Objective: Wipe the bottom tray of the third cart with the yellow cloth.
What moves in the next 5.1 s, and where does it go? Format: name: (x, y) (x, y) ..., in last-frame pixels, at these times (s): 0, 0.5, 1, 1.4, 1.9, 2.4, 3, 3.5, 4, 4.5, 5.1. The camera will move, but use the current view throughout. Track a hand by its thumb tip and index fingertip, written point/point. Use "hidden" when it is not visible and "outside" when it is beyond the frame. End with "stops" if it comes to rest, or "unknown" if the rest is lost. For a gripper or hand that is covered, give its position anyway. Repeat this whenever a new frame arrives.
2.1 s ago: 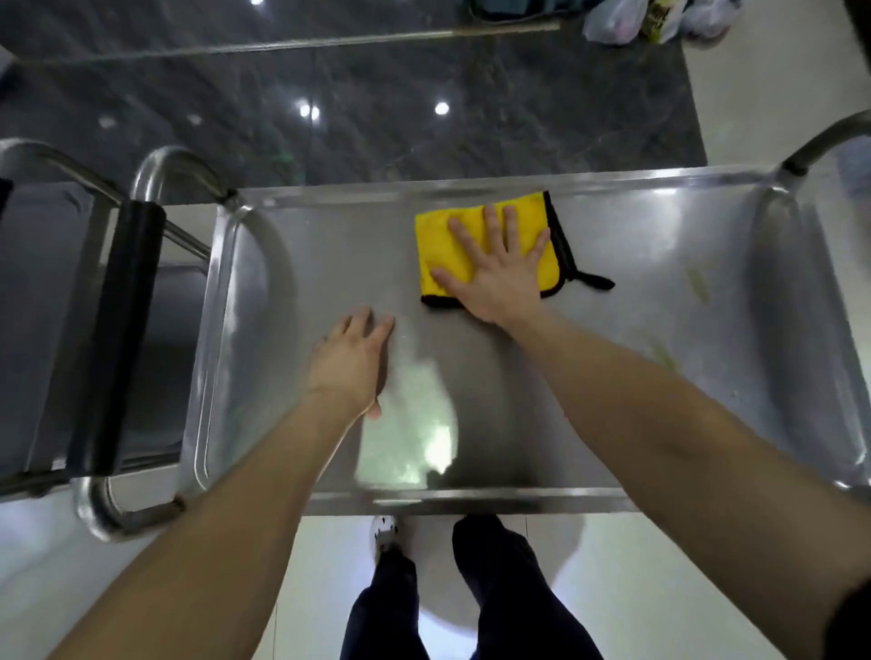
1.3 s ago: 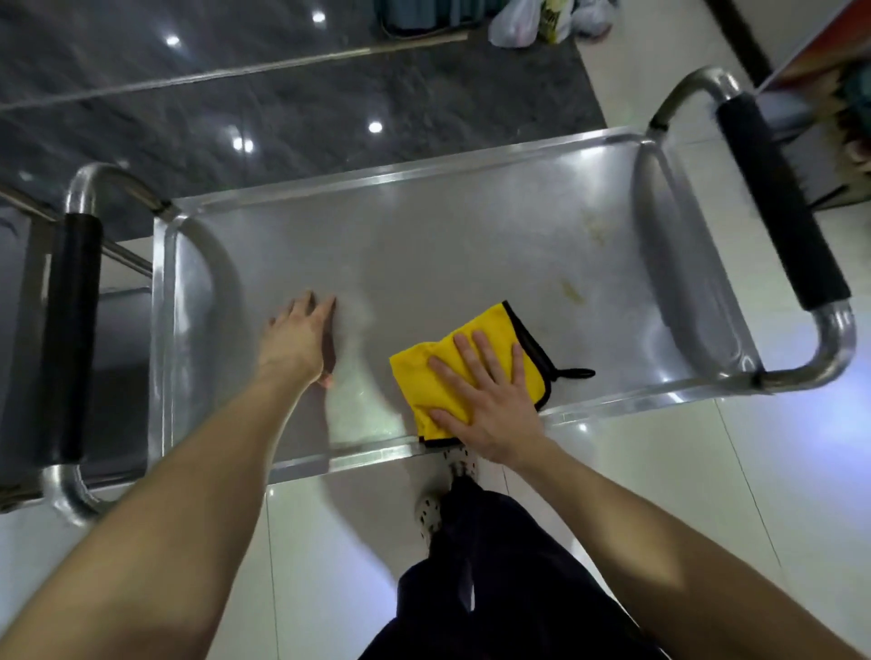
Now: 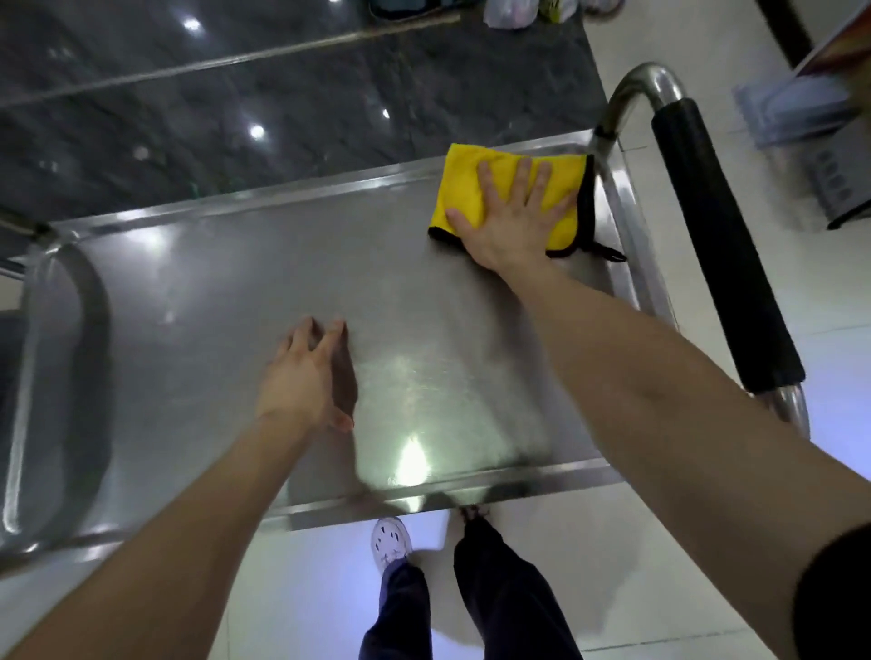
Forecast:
yellow cloth with black trim: (514, 200) (446, 362) (401, 226) (420, 324) (556, 426) (557, 223) (457, 366) (439, 419) (348, 215) (300, 438) (210, 407)
left hand: (358, 434)/(336, 313) (359, 431)/(336, 310) (355, 427)/(332, 312) (353, 426)/(334, 318) (354, 445)/(333, 327) (361, 426)/(338, 305) (360, 414)/(335, 299) (255, 465)/(240, 354) (242, 453)/(213, 347) (225, 470)/(209, 364) outside
right hand: (453, 212)/(489, 169) (399, 392)/(414, 333) (348, 253)/(370, 202) (373, 348)/(390, 301) (508, 453)/(530, 392) (502, 242)/(525, 191) (413, 405)/(423, 343) (391, 455)/(403, 390) (289, 236)/(320, 188) (260, 485)/(263, 424) (160, 440)/(174, 375)

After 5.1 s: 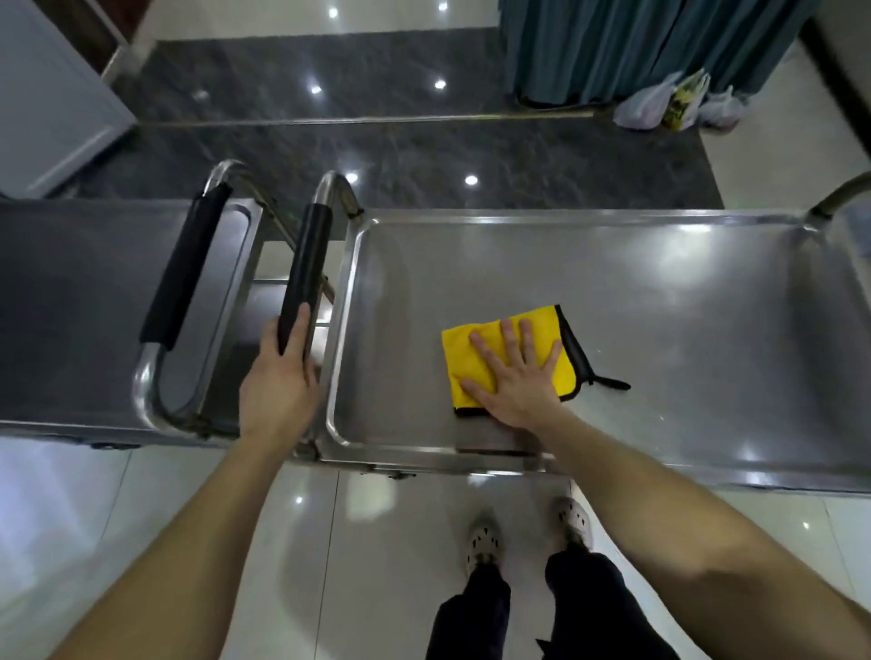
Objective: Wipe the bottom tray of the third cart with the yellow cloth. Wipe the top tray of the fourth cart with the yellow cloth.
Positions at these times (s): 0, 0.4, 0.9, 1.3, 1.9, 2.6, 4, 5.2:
yellow cloth with black trim: (512, 361) (454, 246) (443, 407) (446, 427) (426, 500) (414, 542) (500, 419) (412, 380)
left hand: (314, 359)/(303, 305) (311, 361)/(301, 305) (311, 366)/(301, 307) (373, 391)/(389, 353) (392, 508)/(374, 494) (380, 542)/(388, 511) (355, 424)/(361, 437) (353, 427)/(351, 439)
right hand: (468, 379)/(481, 332) (410, 259)/(428, 227) (404, 443)/(412, 394) (462, 397)/(466, 352) (483, 512)/(485, 505) (450, 554)/(459, 534) (477, 424)/(485, 396) (387, 391)/(394, 363)

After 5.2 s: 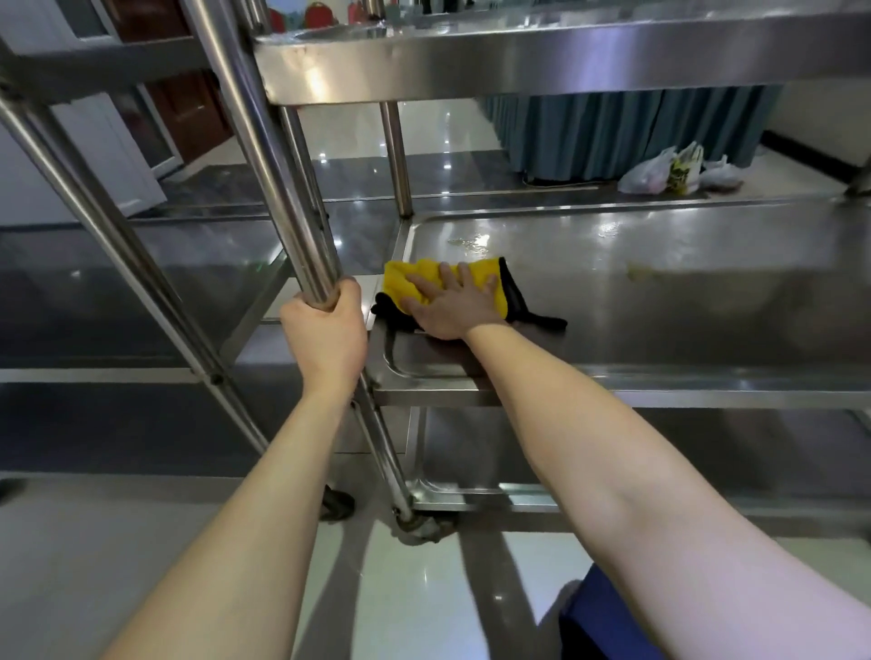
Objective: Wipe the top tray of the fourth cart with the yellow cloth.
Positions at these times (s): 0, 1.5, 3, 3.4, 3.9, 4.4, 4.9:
yellow cloth with black trim: (445, 291) (654, 336) (711, 342) (837, 349) (850, 331) (817, 325) (709, 294)
left hand: (346, 281)/(340, 311) (349, 284)/(339, 302) (600, 329)/(579, 329) (600, 331)/(590, 330) (584, 331)/(568, 325) (641, 323)/(617, 323) (638, 328)/(610, 326)
right hand: (405, 297)/(416, 272) (619, 338)/(611, 306) (666, 346)/(662, 312) (807, 356)/(776, 320) (808, 330)/(795, 298) (767, 322)/(768, 294) (679, 297)/(676, 269)

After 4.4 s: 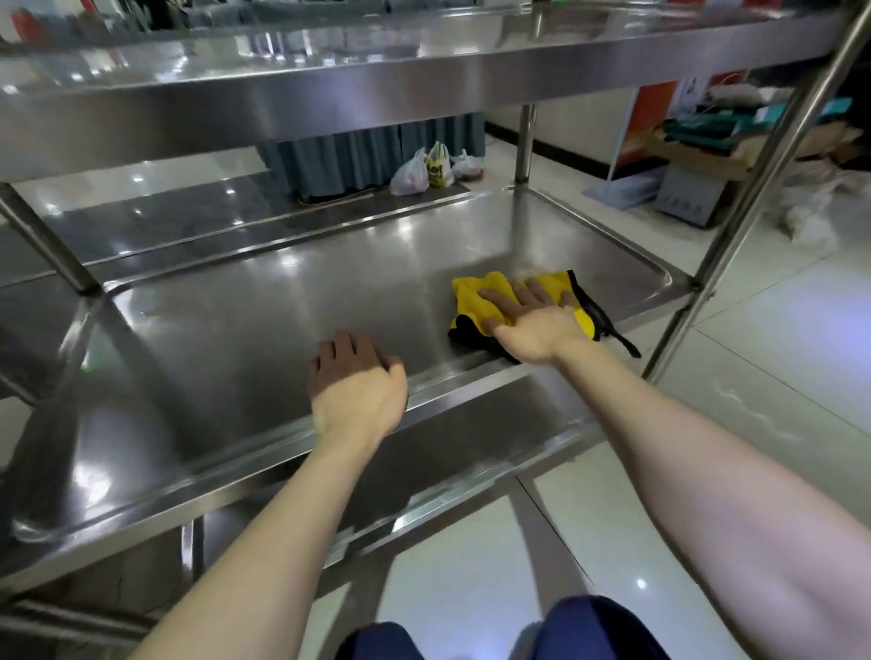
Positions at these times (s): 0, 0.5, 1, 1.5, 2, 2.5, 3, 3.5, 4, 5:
yellow cloth with black trim: (520, 308) (438, 304) (544, 277) (499, 318) (555, 257) (497, 311) (548, 263) (439, 308) (349, 318) (475, 395)
left hand: (380, 359)/(364, 362) (377, 367)/(360, 367) (378, 368)/(359, 367) (379, 362)/(357, 357) (371, 367)/(357, 356) (374, 365)/(358, 357) (375, 363)/(363, 358) (304, 365)/(305, 355) (216, 408)/(209, 412) (365, 394)/(373, 374)
right hand: (486, 317)/(483, 289) (412, 316)/(408, 287) (501, 273)/(516, 251) (487, 335)/(469, 308) (524, 261)/(520, 242) (492, 328)/(465, 306) (517, 264)/(511, 245) (417, 320)/(403, 295) (300, 339)/(308, 304) (487, 431)/(455, 384)

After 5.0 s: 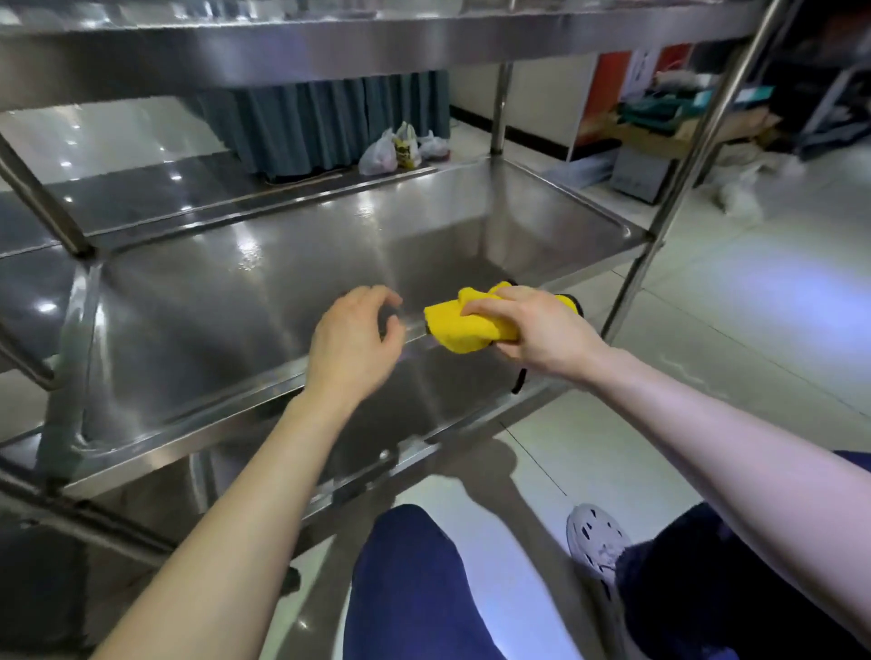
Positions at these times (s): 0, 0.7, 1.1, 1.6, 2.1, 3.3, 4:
yellow cloth with black trim: (483, 318) outside outside outside outside outside outside
left hand: (392, 319)/(396, 304) (726, 379)/(728, 364) (838, 326)/(828, 321) outside outside outside outside
right hand: (495, 348)/(466, 311) outside/(869, 362) outside outside outside outside outside

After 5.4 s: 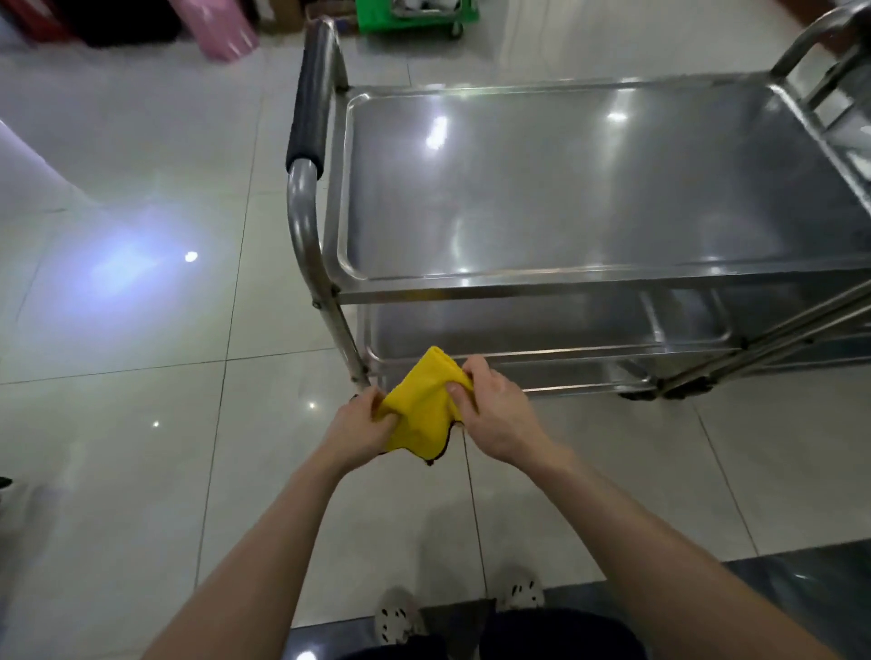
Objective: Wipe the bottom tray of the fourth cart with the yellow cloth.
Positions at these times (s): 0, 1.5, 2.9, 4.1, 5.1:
yellow cloth with black trim: (423, 403) (448, 320) (490, 290) (511, 340) (502, 269)
left hand: (399, 413)/(392, 410) (358, 344)/(356, 363) (348, 350)/(350, 365) (391, 357)/(375, 361) (457, 331)/(450, 327)
right hand: (449, 381)/(461, 382) (421, 329)/(435, 294) (455, 298)/(475, 265) (491, 356)/(486, 321) (475, 280)/(484, 253)

